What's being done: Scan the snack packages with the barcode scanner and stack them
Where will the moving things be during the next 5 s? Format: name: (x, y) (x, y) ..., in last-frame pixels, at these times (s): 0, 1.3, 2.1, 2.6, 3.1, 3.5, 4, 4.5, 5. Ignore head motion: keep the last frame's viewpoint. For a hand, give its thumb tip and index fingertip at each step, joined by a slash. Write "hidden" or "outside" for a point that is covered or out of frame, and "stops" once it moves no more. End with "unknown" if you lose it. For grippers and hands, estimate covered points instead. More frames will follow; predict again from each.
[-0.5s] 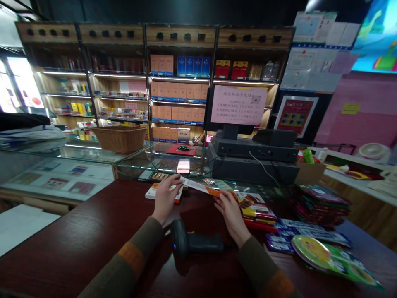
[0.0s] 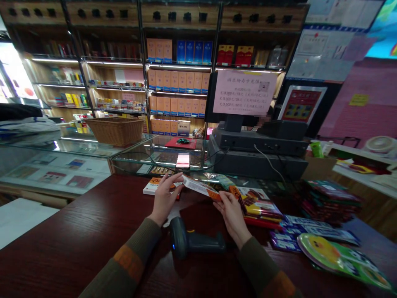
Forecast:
white and orange snack box: (202, 188) (186, 181) (175, 180) (176, 179) (176, 179) (176, 179) (176, 179) (179, 181) (194, 187)
black barcode scanner: (192, 241) (192, 241) (190, 239) (198, 218) (199, 218) (197, 220) (189, 241) stops
left hand: (182, 185)/(181, 174) (170, 185)/(177, 178) (164, 187)/(172, 177) (164, 188)/(172, 179) (166, 187)/(173, 179) (165, 188)/(173, 179) (165, 186)/(171, 178) (164, 185)/(167, 178) (170, 187)/(173, 181)
right hand: (221, 191)/(221, 193) (217, 200)/(217, 194) (194, 254)/(193, 230) (202, 235)/(201, 214) (202, 235)/(201, 217) (201, 239)/(199, 217) (196, 264)/(192, 238) (203, 226)/(200, 213) (221, 195)/(218, 189)

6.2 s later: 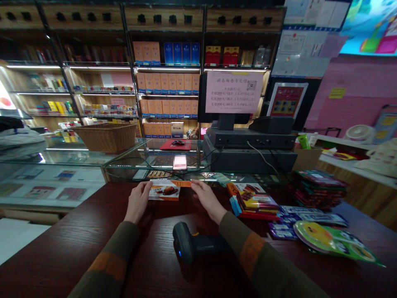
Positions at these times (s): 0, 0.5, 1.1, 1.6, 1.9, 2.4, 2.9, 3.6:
white and orange snack box: (170, 183) (163, 184) stops
left hand: (150, 183)/(152, 185) (143, 187)/(145, 186) (141, 191)/(143, 188) (140, 193)/(143, 189) (140, 193)/(143, 189) (139, 193)/(141, 188) (147, 190)/(150, 185) (190, 179)/(192, 177)
right hand: (192, 184)/(189, 181) (178, 193)/(177, 186) (176, 200)/(174, 187) (179, 204)/(175, 189) (177, 205)/(174, 189) (181, 203)/(176, 188) (197, 189)/(194, 176) (245, 176)/(242, 165)

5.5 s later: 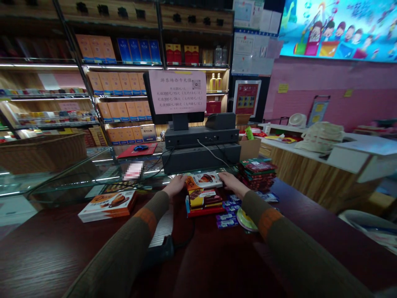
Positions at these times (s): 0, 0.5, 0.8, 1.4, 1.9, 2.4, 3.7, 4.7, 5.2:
black barcode scanner: (158, 254) (158, 254) (158, 254) (158, 254) (158, 254) (158, 254) (158, 254) (141, 258) (157, 239)
white and orange snack box: (203, 180) (200, 177) (189, 177) (154, 187) (142, 194) (149, 192) (148, 203) (139, 205) (143, 204)
right hand: (219, 174)/(216, 176) (216, 169)/(213, 170) (208, 168)/(207, 170) (182, 182)/(180, 177) (166, 196)/(167, 186) (168, 202)/(166, 190) (166, 205)/(163, 199) (142, 277)/(136, 250) (159, 259)/(151, 234)

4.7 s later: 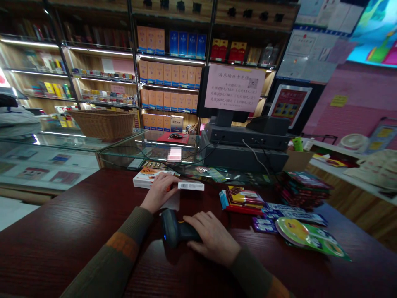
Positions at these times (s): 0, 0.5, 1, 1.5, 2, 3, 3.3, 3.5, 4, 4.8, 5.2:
black barcode scanner: (179, 230) (196, 219) (206, 213) (203, 219) (192, 237) stops
white and orange snack box: (186, 185) (189, 184) (188, 184) (188, 183) (189, 184) (198, 186) (199, 186) (203, 184) (195, 177) (159, 170) (157, 173)
left hand: (178, 187)/(180, 184) (181, 189)/(183, 185) (181, 190)/(183, 186) (180, 189)/(183, 186) (181, 189)/(184, 185) (193, 194)/(196, 188) (189, 197)/(190, 181) (186, 194)/(185, 181) (176, 179)/(174, 173) (141, 174)/(140, 170) (136, 177)/(136, 173)
right hand: (188, 244)/(183, 221) (205, 235)/(198, 212) (214, 228)/(209, 213) (212, 235)/(204, 213) (203, 257)/(196, 227) (196, 194)/(213, 174) (201, 192)/(218, 174) (209, 190)/(225, 174) (205, 189)/(219, 178) (173, 178)/(174, 171) (169, 182)/(166, 175)

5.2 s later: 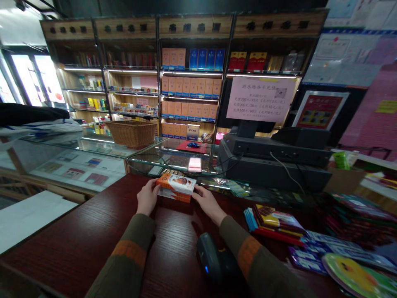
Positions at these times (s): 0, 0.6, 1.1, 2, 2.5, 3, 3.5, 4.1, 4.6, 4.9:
bunch of brown and yellow snack packs: (278, 219) (278, 219) (278, 219) (278, 219) (278, 219) (278, 219) (286, 220) (285, 219) (280, 212) (271, 201)
left hand: (158, 185)/(158, 180) (158, 186)/(157, 181) (158, 187)/(156, 182) (188, 188)/(190, 181) (220, 197)/(222, 191) (255, 224)/(253, 192) (270, 236)/(266, 197) (266, 230)/(269, 200) (259, 219)/(262, 197) (253, 211)/(254, 191)
right hand: (191, 194)/(188, 186) (192, 197)/(187, 185) (192, 198)/(187, 184) (220, 196)/(214, 183) (257, 200)/(249, 187) (281, 210)/(277, 195) (298, 242)/(283, 202) (294, 239)/(276, 202) (287, 229)/(271, 199) (276, 217)/(263, 195)

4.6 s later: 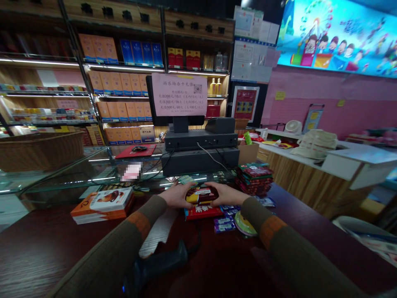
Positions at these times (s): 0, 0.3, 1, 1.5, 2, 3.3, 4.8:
bunch of brown and yellow snack packs: (201, 195) (196, 188) (193, 188) (194, 189) stops
red snack packet: (203, 211) (203, 211) (203, 211) (203, 211) (203, 211) (193, 202) (150, 201)
left hand: (191, 207)/(196, 185) (189, 201)/(191, 182) (187, 197)/(191, 186) (186, 202)/(190, 186) (177, 201)/(184, 184) (169, 218)/(179, 195) (126, 207)/(129, 200)
right hand: (212, 206)/(203, 184) (207, 199)/(199, 182) (202, 197)/(197, 185) (201, 199)/(195, 184) (213, 194)/(202, 186) (206, 216)/(201, 187) (169, 203)/(166, 194)

